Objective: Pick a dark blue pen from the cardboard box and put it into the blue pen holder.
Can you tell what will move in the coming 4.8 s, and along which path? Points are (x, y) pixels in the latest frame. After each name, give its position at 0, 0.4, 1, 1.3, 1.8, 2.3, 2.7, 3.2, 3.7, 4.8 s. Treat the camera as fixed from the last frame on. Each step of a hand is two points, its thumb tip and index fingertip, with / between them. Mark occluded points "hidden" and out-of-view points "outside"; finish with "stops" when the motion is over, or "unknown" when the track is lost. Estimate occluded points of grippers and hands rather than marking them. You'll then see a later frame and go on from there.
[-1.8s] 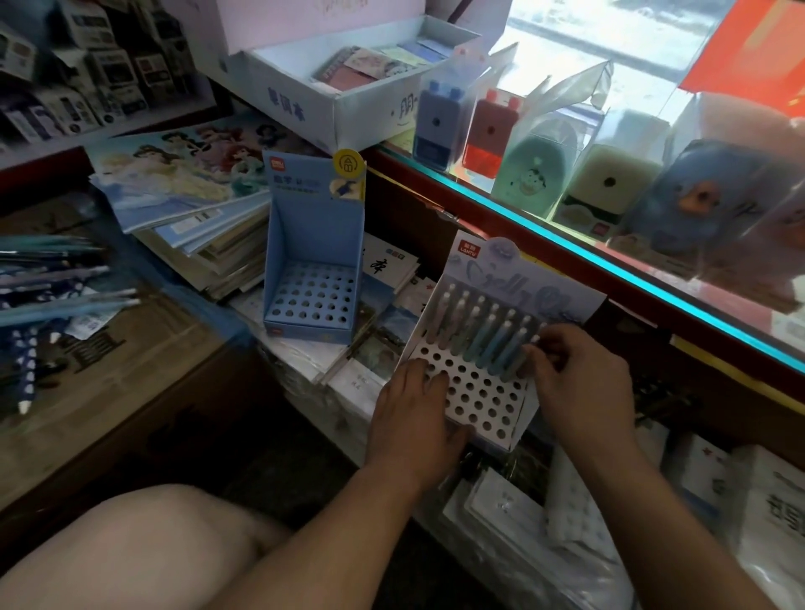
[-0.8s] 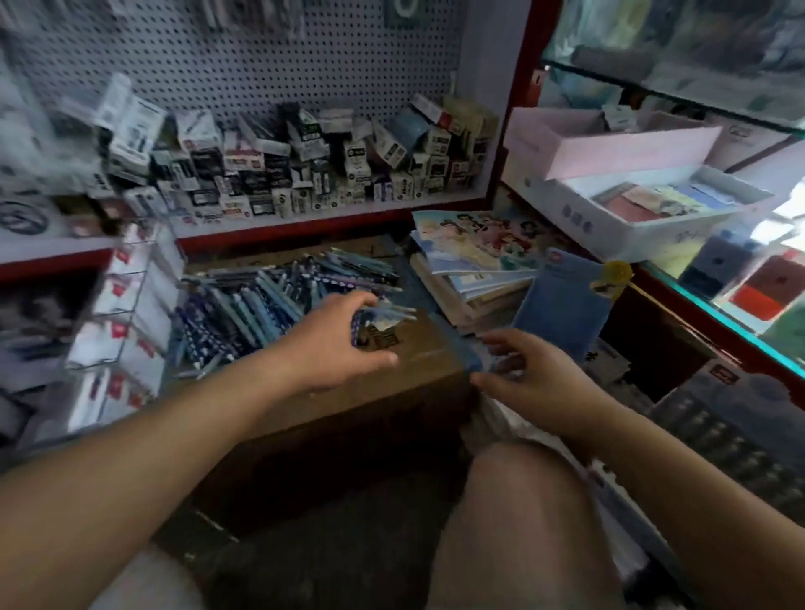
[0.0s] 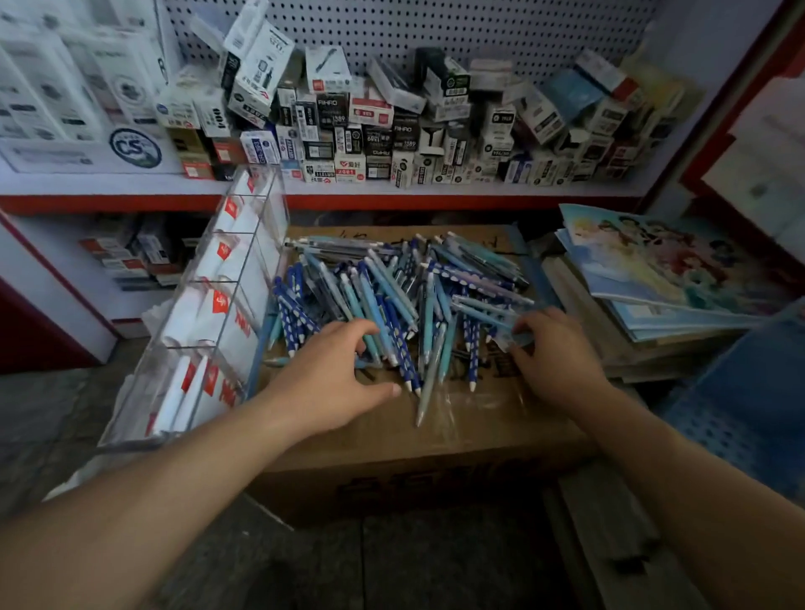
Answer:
light blue pen: (392, 282) (392, 282) (403, 307) (404, 298) (442, 314) (365, 305) (355, 310) (367, 301) (354, 317) (385, 333)
translucent grey pen: (485, 306) (485, 306) (485, 306) (496, 312) (454, 309) (371, 299) (359, 304) (369, 292) (362, 310) (393, 326)
teal pen: (429, 319) (429, 319) (429, 319) (429, 319) (429, 319) (429, 319) (427, 307) (386, 309) (375, 320) (398, 342)
pale grey-green pen: (430, 375) (430, 375) (430, 375) (430, 375) (430, 375) (430, 375) (430, 375) (430, 375) (441, 377) (406, 342)
left hand: (406, 385)/(384, 322) (419, 349)/(415, 312) (400, 345)/(401, 354) (402, 339)/(408, 343) (421, 348)/(437, 343) (378, 338)/(387, 326) (370, 339)/(379, 326) (387, 334)/(393, 313) (383, 350)/(385, 329) (405, 370)/(413, 349)
right hand: (510, 345)/(515, 330) (511, 324)/(513, 321) (517, 326)/(521, 306) (519, 329)/(523, 322) (460, 309)/(459, 310) (418, 326)/(444, 330) (419, 337)/(440, 352) (392, 341)/(402, 346) (427, 381)/(453, 381) (408, 355)/(412, 356)

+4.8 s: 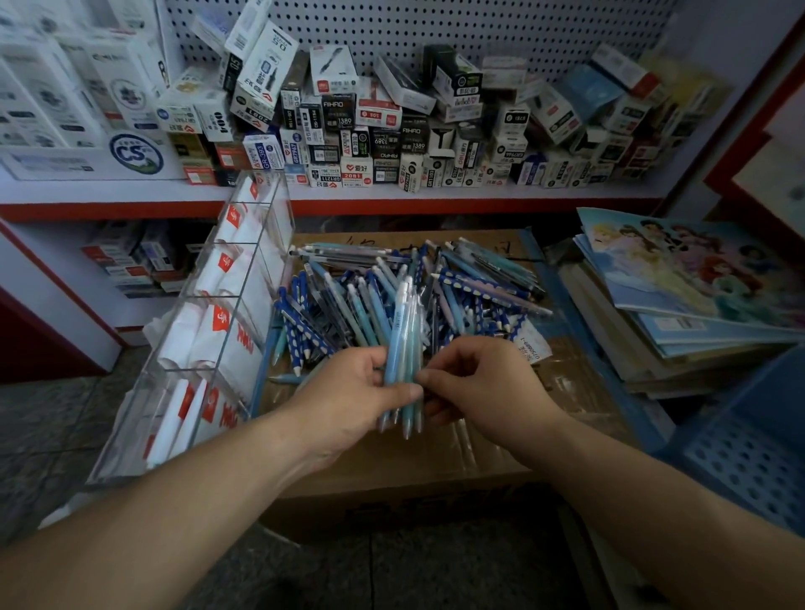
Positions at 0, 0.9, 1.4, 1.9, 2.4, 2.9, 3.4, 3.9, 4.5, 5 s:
light blue pen: (395, 350) (369, 337) (380, 338) (476, 339) outside outside outside outside outside outside
translucent grey pen: (405, 347) (380, 332) (391, 333) (487, 336) outside outside outside outside outside outside
teal pen: (410, 362) (387, 346) (399, 350) (509, 357) outside outside outside outside outside outside
pale grey-green pen: (418, 360) (394, 343) (409, 348) (528, 362) outside outside outside outside outside outside
light blue pen: (454, 307) (451, 307) (475, 322) (556, 377) outside hidden outside outside outside hidden
left hand: (417, 392)/(425, 368) (401, 378)/(401, 353) (411, 382)/(413, 356) (514, 389)/(513, 359) outside outside outside outside outside outside
right hand: (421, 375)/(424, 376) (458, 326)/(469, 318) (483, 365)/(490, 375) (572, 417)/(579, 398) outside outside outside outside outside outside

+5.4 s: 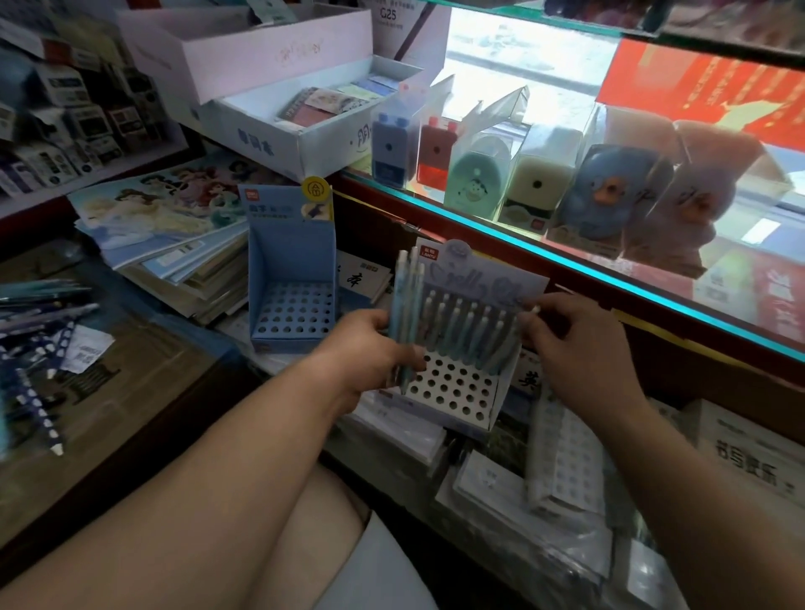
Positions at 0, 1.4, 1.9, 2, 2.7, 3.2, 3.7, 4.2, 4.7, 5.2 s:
light blue pen: (399, 309) (402, 310) (409, 309) (413, 308) (416, 305) (419, 302) (426, 313) (470, 324) (460, 334) (458, 338)
translucent grey pen: (409, 307) (419, 305) (431, 304) (437, 305) (479, 332) (476, 346) hidden hidden hidden hidden
teal pen: (415, 321) (491, 341) (486, 352) (486, 355) hidden hidden hidden hidden hidden hidden
left hand: (418, 357)/(418, 326) (428, 346)/(422, 316) (430, 352)/(427, 323) (432, 354)/(432, 324) (423, 347)/(429, 323) (428, 341)/(421, 316) (426, 351)/(420, 328) (405, 331)/(400, 304) (387, 362)/(396, 321) (392, 359)/(397, 321)
right hand: (522, 316)/(518, 302) (504, 312)/(502, 299) (488, 335)/(491, 317) (488, 339)/(492, 329) (487, 309)/(483, 295) (481, 324)/(480, 313) (468, 310)/(469, 300) (478, 308)/(475, 292) (460, 330)/(467, 300) (453, 336)/(464, 315)

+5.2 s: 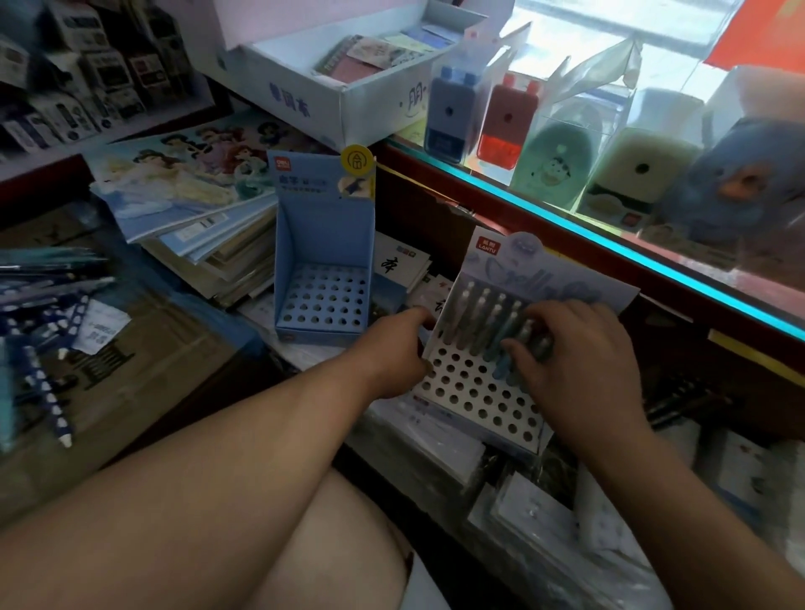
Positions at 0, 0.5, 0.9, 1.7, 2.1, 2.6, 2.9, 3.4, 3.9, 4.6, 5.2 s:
dark blue spotted pen: hidden (48, 397) (48, 397) (30, 356) (22, 336) (75, 331) (47, 350) outside outside outside outside
dark blue spotted pen: hidden hidden hidden hidden hidden hidden hidden hidden (0, 338) outside outside
left hand: (430, 363)/(438, 319) (247, 338)/(235, 311) outside outside outside outside outside outside outside outside outside
right hand: (507, 346)/(522, 322) (345, 342)/(344, 311) (12, 415)/(41, 382) outside (10, 336)/(52, 339) (83, 358)/(107, 359) (59, 374)/(89, 381) outside outside/(38, 335) outside (13, 330)/(39, 317)

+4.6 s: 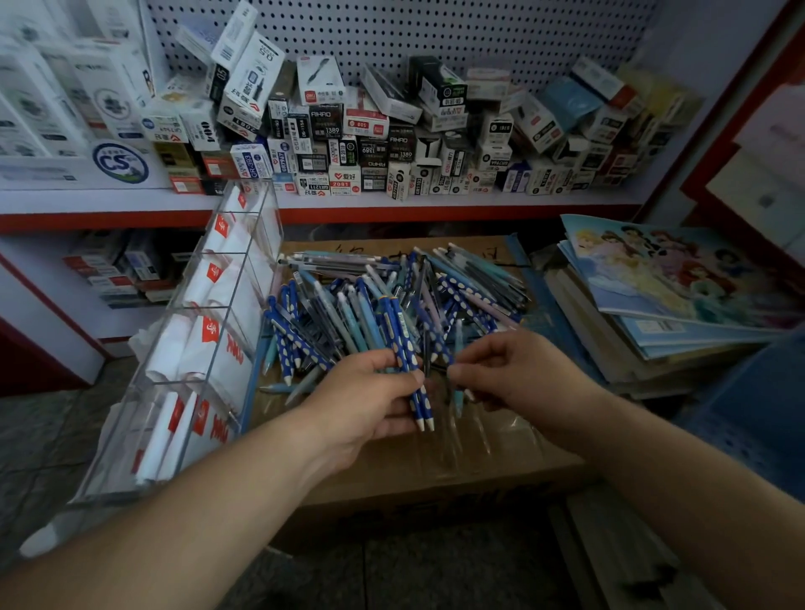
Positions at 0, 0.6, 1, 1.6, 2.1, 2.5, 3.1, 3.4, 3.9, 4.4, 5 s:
dark blue spotted pen: (401, 365) (373, 355) (385, 356) (413, 365) (422, 375) (394, 360) (391, 356) (388, 357) (392, 358) (395, 359) (403, 355)
dark blue spotted pen: (411, 365) (385, 352) (396, 353) (423, 365) (433, 374) (404, 357) (400, 353) (397, 354) (401, 355) (405, 356) (414, 353)
dark blue spotted pen: (419, 360) (396, 357) (405, 356) (430, 361) (440, 372) (411, 355) (407, 351) (405, 352) (408, 353) (412, 354) (421, 351)
dark blue spotted pen: hidden (467, 305) (472, 309) (474, 359) (449, 368) (420, 353) (416, 350) (414, 351) (418, 352) (420, 352) (430, 348)
dark blue spotted pen: hidden hidden hidden hidden hidden (476, 295) (476, 295) (476, 295) (476, 295) (478, 296) (494, 286)
left hand: (426, 378)/(432, 364) (405, 372)/(409, 358) (411, 372)/(415, 356) (434, 389)/(446, 374) (451, 403)/(458, 381) (425, 385)/(425, 364) (422, 382)/(420, 359) (420, 383)/(418, 358) (425, 384)/(423, 360) (428, 385)/(426, 362) (436, 381)/(432, 358)
right hand: (449, 375)/(455, 371) (482, 325)/(495, 323) (491, 332)/(501, 339) (479, 294)/(479, 309) (432, 326)/(440, 319) (490, 328)/(498, 324) (485, 328)/(503, 344) (491, 326)/(506, 341) (500, 317)/(513, 322) (498, 311)/(503, 325) (521, 267)/(523, 277)

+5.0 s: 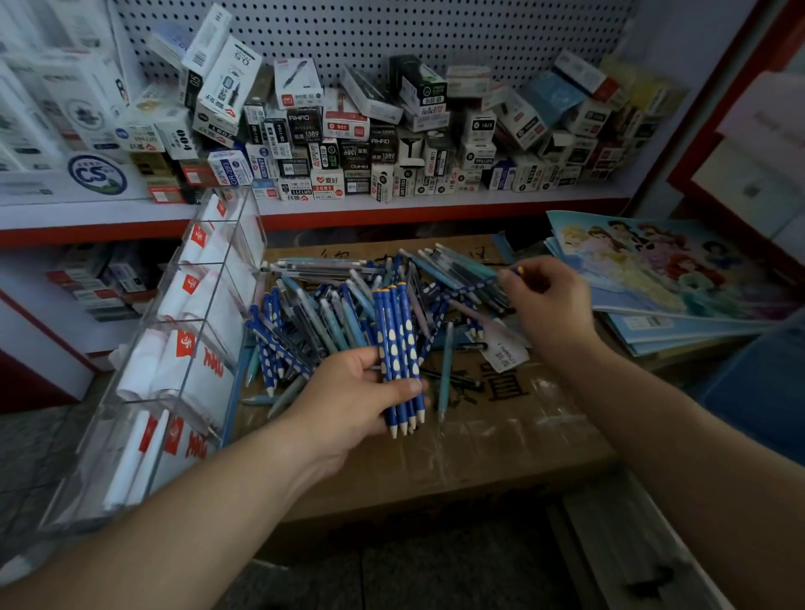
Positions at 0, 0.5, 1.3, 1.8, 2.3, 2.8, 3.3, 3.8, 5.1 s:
dark blue spotted pen: (385, 362) (449, 371) (650, 391) (637, 391) (643, 401) (683, 417) (648, 398) (653, 401) (680, 419)
dark blue spotted pen: (395, 360) (460, 368) (661, 394) (649, 393) (654, 404) (694, 421) (658, 400) (662, 403) (694, 422)
dark blue spotted pen: (404, 357) (471, 364) (673, 393) (660, 394) (666, 405) (708, 422) (670, 401) (674, 404) (711, 420)
dark blue spotted pen: (413, 353) (486, 363) (689, 396) (675, 395) (682, 406) (739, 420) (801, 385) (770, 385) outside
dark blue spotted pen: (478, 287) (637, 379) outside (789, 382) (759, 382) (801, 386) outside stops
left hand: (419, 387)/(416, 364) (489, 401)/(486, 368) (677, 433)/(667, 403) (662, 429)/(662, 408) (671, 440)/(670, 412) (703, 461)/(711, 434) (669, 436)/(671, 416) (676, 439)/(678, 416) (707, 462)/(711, 434)
right hand: (505, 267)/(508, 276) (648, 292)/(638, 305) outside (788, 356)/(774, 356) (749, 356)/(748, 363) (755, 371)/(749, 397) outside (787, 366)/(787, 371) (752, 373)/(742, 387)

